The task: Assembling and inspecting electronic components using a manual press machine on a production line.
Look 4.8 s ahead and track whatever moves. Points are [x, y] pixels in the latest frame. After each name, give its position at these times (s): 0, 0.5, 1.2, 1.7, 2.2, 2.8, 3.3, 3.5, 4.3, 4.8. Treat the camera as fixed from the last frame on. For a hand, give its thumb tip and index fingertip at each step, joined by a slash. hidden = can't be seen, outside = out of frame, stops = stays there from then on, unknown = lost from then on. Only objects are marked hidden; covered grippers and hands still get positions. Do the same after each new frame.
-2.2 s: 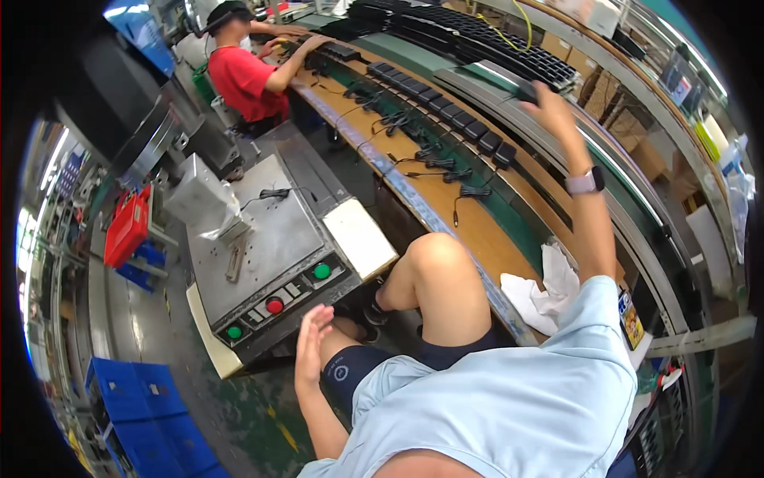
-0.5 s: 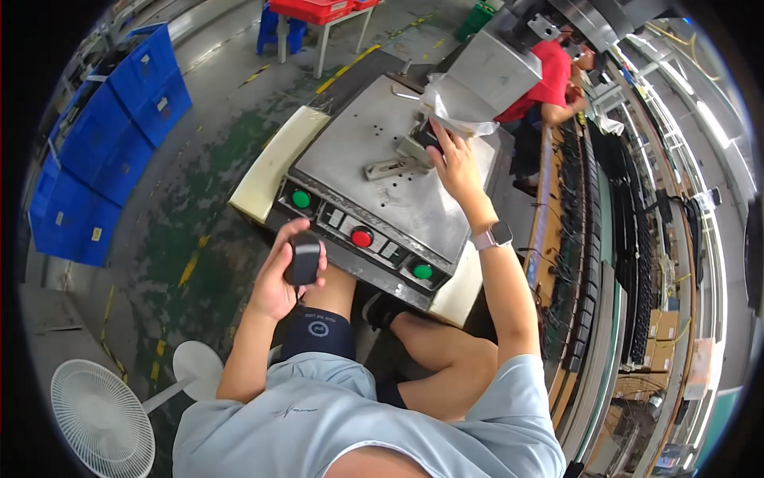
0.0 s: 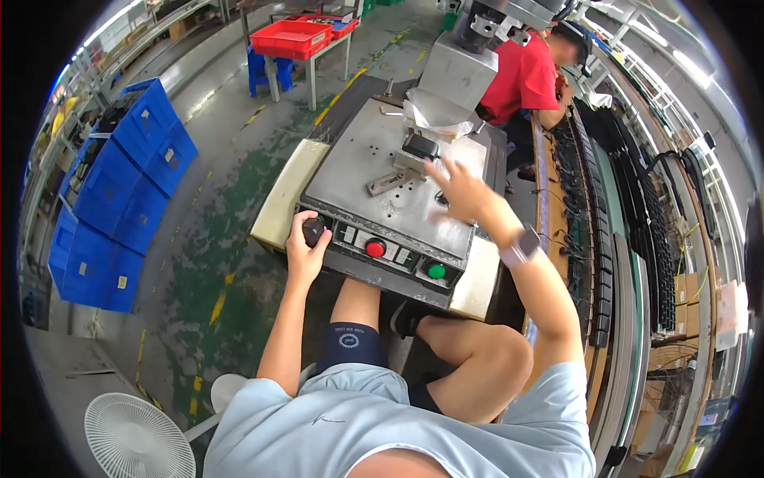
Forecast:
black power adapter: [314, 229] [444, 245] [625, 402] hidden hidden hidden hidden hidden hidden hidden
black power adapter: [420, 146] [420, 146] [420, 146] [420, 146] [388, 162] [323, 232] [399, 229] [525, 242] hidden hidden
black power adapter: [618, 343] [618, 343] [618, 343] [686, 342] [492, 163] [430, 141] [431, 143] [432, 144] [434, 149] [420, 140]
black power adapter: [608, 322] [608, 322] [608, 322] [608, 322] [608, 322] [608, 322] [608, 322] [608, 322] [624, 323] [617, 218]
left hand: [327, 234]/[316, 215] [419, 226]/[426, 196] [388, 317]/[395, 314] [387, 162]/[379, 136] [379, 170]/[391, 127] [332, 238]/[322, 220] [408, 231]/[405, 197] [430, 259]/[435, 207] [392, 280]/[404, 266] [409, 141]/[412, 106]
right hand: [435, 213]/[428, 163] [430, 261]/[419, 248] [599, 331]/[614, 339] [667, 339]/[695, 322] [491, 180]/[496, 154] [428, 166]/[422, 133] [408, 278]/[414, 235] [525, 274]/[535, 251] [608, 321]/[628, 318] [603, 237]/[618, 205]

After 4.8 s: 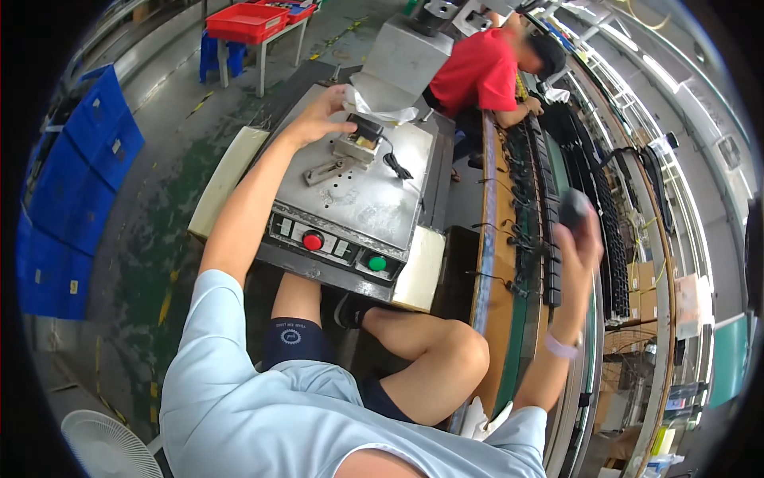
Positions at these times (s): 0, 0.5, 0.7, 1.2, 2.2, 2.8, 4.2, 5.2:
black power adapter: [364, 127] [262, 257] [249, 231] [447, 239] hidden hidden hidden hidden
black power adapter: [572, 210] [372, 130] [365, 133] [365, 133] [365, 133] [378, 134] [506, 230] hidden
black power adapter: [553, 296] [553, 296] [553, 296] [553, 296] [613, 296] [469, 164] hidden [372, 131]
black power adapter: hidden hidden hidden [561, 289] [561, 289] [561, 289] [561, 289] [637, 308]
left hand: [353, 128]/[359, 92] [261, 253]/[263, 227] [266, 241]/[255, 221] [357, 225]/[373, 194] [328, 191]/[331, 182] [360, 133]/[365, 96] [345, 263]/[362, 234] [324, 247]/[329, 238]
right hand: [556, 229]/[573, 197] [367, 153]/[367, 118] [376, 224]/[370, 166] [425, 252]/[424, 234] [596, 296]/[621, 283] [460, 176]/[472, 153] [498, 249]/[509, 233] [624, 304]/[647, 296]

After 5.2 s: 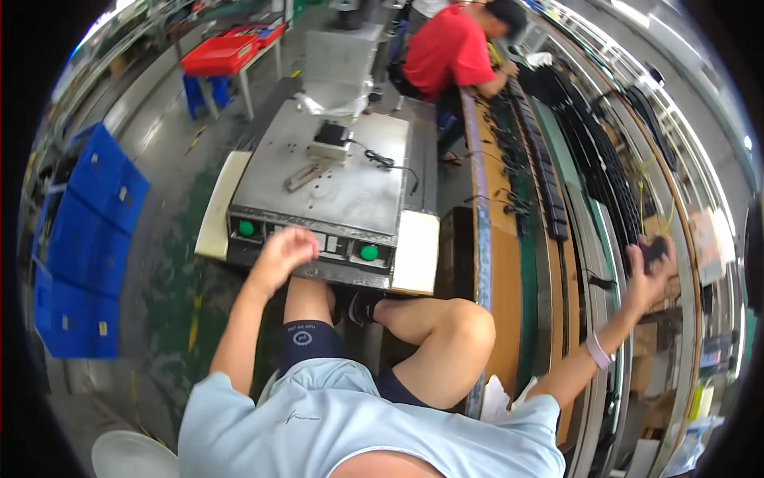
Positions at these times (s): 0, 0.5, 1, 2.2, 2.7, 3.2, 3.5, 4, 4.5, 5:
black power adapter: [333, 134] [323, 135] [250, 269] [244, 236] [485, 185] [611, 330] hidden hidden hidden hidden
black power adapter: [652, 255] [494, 157] [330, 132] [331, 137] [331, 137] [331, 137] [331, 137] [333, 138] [252, 259] [249, 249]
black power adapter: [557, 232] [557, 232] [557, 232] [557, 232] [557, 232] [557, 232] [567, 228] [615, 185] [322, 134] [325, 140]
left hand: [312, 251]/[315, 241] [319, 149]/[317, 110] [265, 267]/[258, 251] [252, 234]/[239, 223] [339, 232]/[350, 210] [335, 340]/[337, 325] [340, 329]/[346, 312] [326, 147]/[323, 116] [252, 255]/[255, 228] [272, 248]/[260, 231]
right hand: [636, 252]/[659, 239] [482, 178]/[486, 141] [331, 151]/[322, 126] [366, 253]/[361, 205] [471, 206]/[479, 185] [572, 245]/[583, 258] [552, 236]/[570, 234] [599, 200]/[620, 168] [345, 156]/[337, 124] [376, 260]/[350, 210]

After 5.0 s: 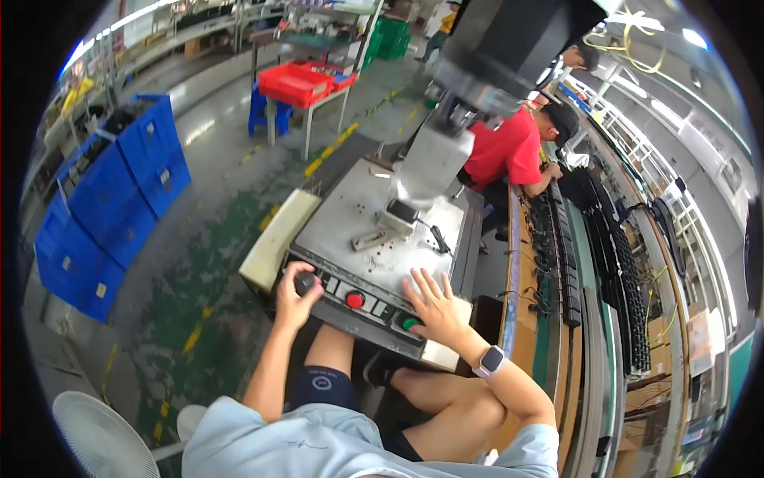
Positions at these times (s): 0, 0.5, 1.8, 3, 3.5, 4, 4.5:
black power adapter: [304, 283] [602, 308] hidden hidden hidden hidden hidden
black power adapter: [573, 318] hidden [661, 360] [482, 379] [475, 377] [448, 363] [420, 380]
left hand: [324, 289]/[318, 269] [367, 331]/[378, 321] [419, 372]/[432, 360] [457, 405]/[475, 364] [445, 406]/[462, 363] [439, 398]/[444, 349] [422, 407]/[420, 368]
right hand: [415, 327]/[407, 277] [592, 322]/[603, 311] [640, 360]/[665, 354] [438, 406]/[480, 354] [438, 403]/[465, 356] [429, 382]/[451, 355] [421, 405]/[442, 369]

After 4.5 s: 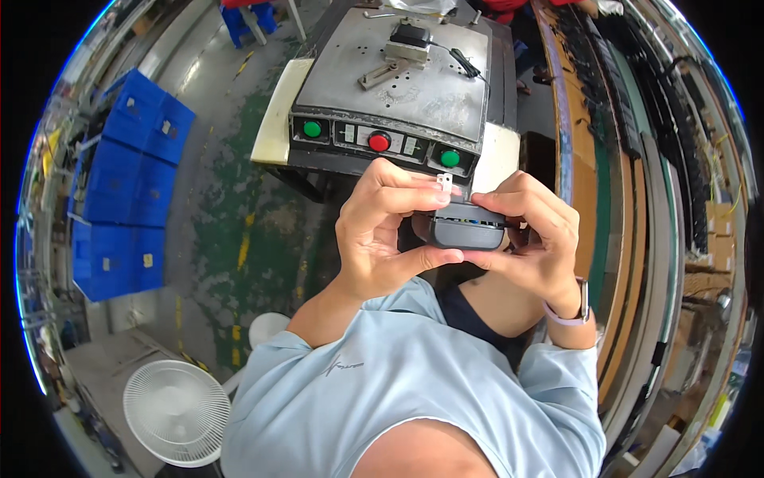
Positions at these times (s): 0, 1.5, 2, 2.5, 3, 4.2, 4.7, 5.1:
black power adapter: [464, 227] [431, 221] [436, 171] [438, 187] [446, 205] [448, 226] [446, 222] [445, 212]
left hand: [462, 260]/[448, 203] [451, 258]/[447, 194] [440, 198]/[415, 133] [439, 212]/[423, 147] [444, 229]/[433, 164] [439, 252]/[439, 184] [437, 244]/[435, 177] [439, 238]/[437, 172]
right hand: [462, 257]/[481, 204] [452, 242]/[465, 206] [459, 201]/[458, 173] [461, 212]/[460, 186] [463, 232]/[466, 209] [461, 253]/[465, 221] [460, 250]/[462, 218] [463, 239]/[463, 207]

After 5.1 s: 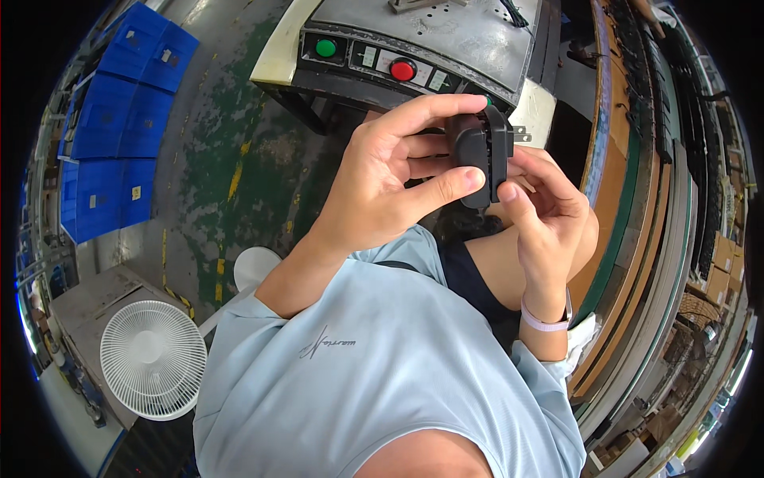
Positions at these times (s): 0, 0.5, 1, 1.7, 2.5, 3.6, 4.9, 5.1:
black power adapter: [481, 157] [490, 172] [501, 209] [439, 167] [441, 184] [448, 190] [474, 132] [472, 125]
left hand: [470, 186]/[481, 105] [470, 214]/[488, 114] [478, 258]/[506, 142] [414, 88]/[441, 120] [422, 101]/[443, 146] [398, 109]/[423, 167] [467, 128]/[466, 97] [469, 134]/[472, 95]
right hand: [494, 193]/[502, 155] [486, 220]/[505, 175] [482, 275]/[515, 224] [412, 211]/[451, 157] [423, 215]/[453, 198] [433, 196]/[455, 167] [460, 165]/[476, 118] [464, 156]/[482, 103]

